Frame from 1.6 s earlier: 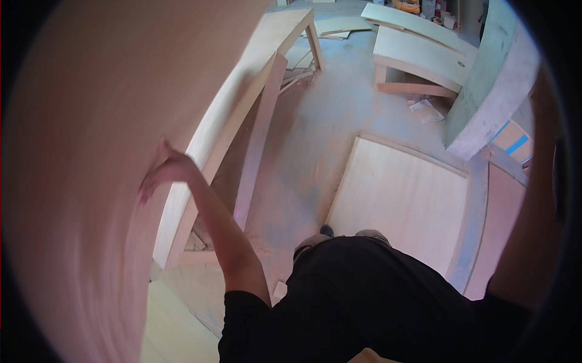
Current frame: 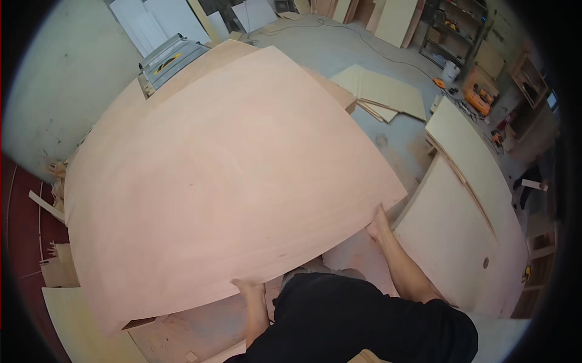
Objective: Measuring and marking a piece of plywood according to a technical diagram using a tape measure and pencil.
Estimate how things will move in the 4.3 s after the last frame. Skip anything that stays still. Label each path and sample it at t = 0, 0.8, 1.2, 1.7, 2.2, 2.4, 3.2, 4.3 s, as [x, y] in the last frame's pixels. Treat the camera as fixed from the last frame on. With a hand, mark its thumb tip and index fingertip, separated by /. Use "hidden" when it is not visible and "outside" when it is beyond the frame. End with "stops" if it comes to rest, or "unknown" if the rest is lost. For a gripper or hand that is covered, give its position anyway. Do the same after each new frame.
large plywood sheet: [223, 177] [209, 157] [213, 152] [204, 157] [206, 156] [215, 159] [221, 166] [246, 150]
yellow and black tape measure: hidden hidden hidden hidden [218, 62] [218, 62] [219, 69] [266, 16]
left hand: [230, 276]/[240, 265] [298, 139]/[280, 148] [297, 85]/[280, 90] [280, 65]/[268, 69] [257, 50]/[244, 52] [258, 51]/[244, 52] [255, 48]/[257, 53] [266, 22]/[267, 29]
right hand: [380, 196]/[369, 197] [402, 118]/[401, 124] [392, 87]/[393, 92] [379, 72]/[383, 76] [311, 39]/[315, 41] [268, 37]/[270, 39] [224, 76]/[215, 79] [257, 27]/[255, 28]

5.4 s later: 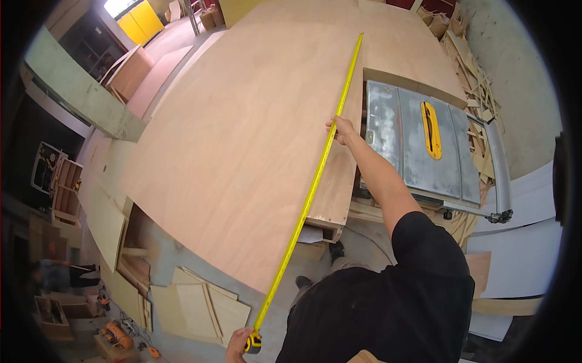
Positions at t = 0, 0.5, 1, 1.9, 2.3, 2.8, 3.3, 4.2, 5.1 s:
yellow and black tape measure: [253, 342] [267, 281] [259, 292] [259, 300] [303, 269] [366, 311] [396, 323] [372, 310] [367, 317]
left hand: [252, 325]/[257, 327] [264, 264]/[268, 269] [258, 274]/[261, 281] [262, 280]/[270, 283] [302, 249]/[310, 252] [274, 222]/[282, 225] [237, 223]/[243, 225] [227, 226]/[228, 234] [228, 220]/[233, 223]
right hand: [336, 119]/[332, 123] [320, 151]/[315, 154] [333, 178]/[329, 182] [327, 203]/[327, 210] [313, 250]/[304, 256] [375, 292]/[374, 292] [415, 294]/[414, 297] [386, 292]/[384, 296] [349, 303]/[350, 311]

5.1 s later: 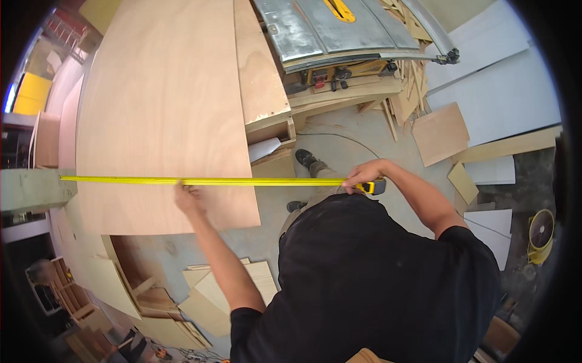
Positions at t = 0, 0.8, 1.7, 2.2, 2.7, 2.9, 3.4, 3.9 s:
yellow and black tape measure: [372, 186] [346, 177] [293, 164] [316, 161] [285, 208] [285, 248] [266, 213] [252, 210]
left hand: [178, 184]/[183, 184] [324, 152]/[331, 160] [276, 143]/[292, 152] [316, 142]/[319, 151] [272, 191]/[281, 195] [273, 233]/[282, 235] [254, 205]/[264, 207] [238, 206]/[249, 211]
right hand: [344, 187]/[352, 196] [335, 148]/[319, 162] [309, 101]/[304, 104] [329, 113]/[325, 124] [279, 150]/[281, 159] [249, 109]/[255, 117] [226, 72]/[227, 79] [222, 47]/[221, 52]

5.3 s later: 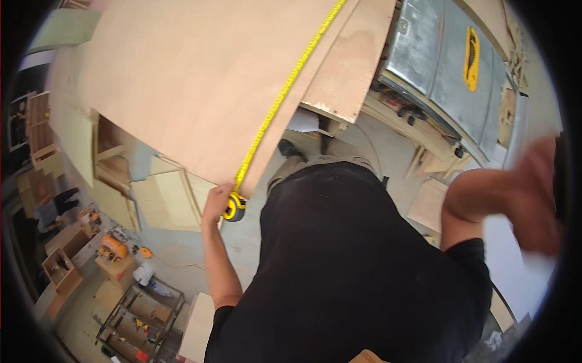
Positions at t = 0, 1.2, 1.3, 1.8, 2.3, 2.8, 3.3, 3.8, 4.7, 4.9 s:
yellow and black tape measure: [234, 207] [238, 212] [238, 213] [238, 212] [238, 212] [237, 210] [238, 211] [238, 211] [235, 219] [235, 210]
orange pencil: hidden hidden hidden [357, 138] [360, 162] [279, 90] [270, 96] [270, 96] [300, 84] [334, 86]

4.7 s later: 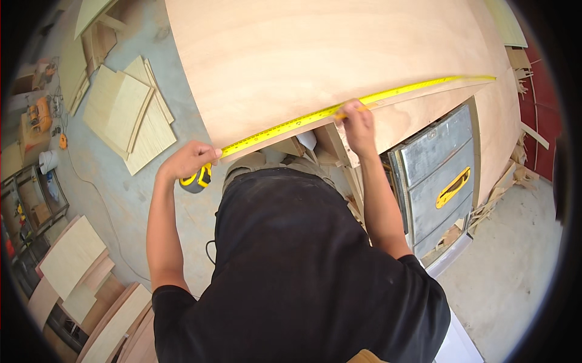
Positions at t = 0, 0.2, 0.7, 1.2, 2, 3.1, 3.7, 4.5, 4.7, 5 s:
yellow and black tape measure: [195, 179] [201, 169] [238, 151] [295, 172] [338, 176] [330, 178] [330, 178] stops
orange pencil: [350, 113] [369, 135] [335, 152] [327, 156] [317, 162] [307, 164] stops
left hand: [220, 154]/[212, 166] [222, 145]/[213, 155] [256, 125]/[247, 134] [235, 77]/[248, 83] [176, 125]/[187, 123] [214, 115]/[218, 125] [214, 114]/[218, 125] [213, 114]/[218, 125] [210, 113]/[217, 123] [186, 111]/[203, 116]
right hand: [347, 108]/[342, 115] [363, 134]/[356, 141] [324, 154]/[316, 153] [285, 157]/[271, 160] [322, 169]/[322, 169] [316, 172]/[314, 171] [313, 169]/[314, 170] [315, 171]/[314, 171] stops

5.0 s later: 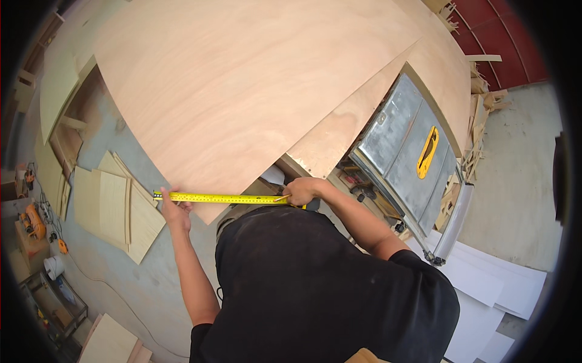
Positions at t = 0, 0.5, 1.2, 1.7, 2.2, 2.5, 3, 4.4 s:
yellow and black tape measure: [307, 203] [307, 203] [307, 203] [258, 194] [169, 267] [243, 216] [179, 283] [199, 234]
orange pencil: [284, 197] [285, 197] [285, 195] [274, 162] [422, 101] hidden hidden [328, 121]
left hand: [164, 188]/[179, 188] [154, 191]/[164, 189] [162, 187]/[170, 187] [259, 175]/[255, 157] [178, 250]/[183, 257] [250, 195]/[251, 204] [179, 262]/[186, 269] [203, 213]/[206, 223]
right hand: [293, 202]/[293, 201] [293, 202]/[291, 202] [293, 200]/[291, 200] [260, 164]/[259, 176] [412, 90]/[409, 89] [277, 156]/[266, 171] [368, 75]/[358, 79] [319, 118]/[313, 126]

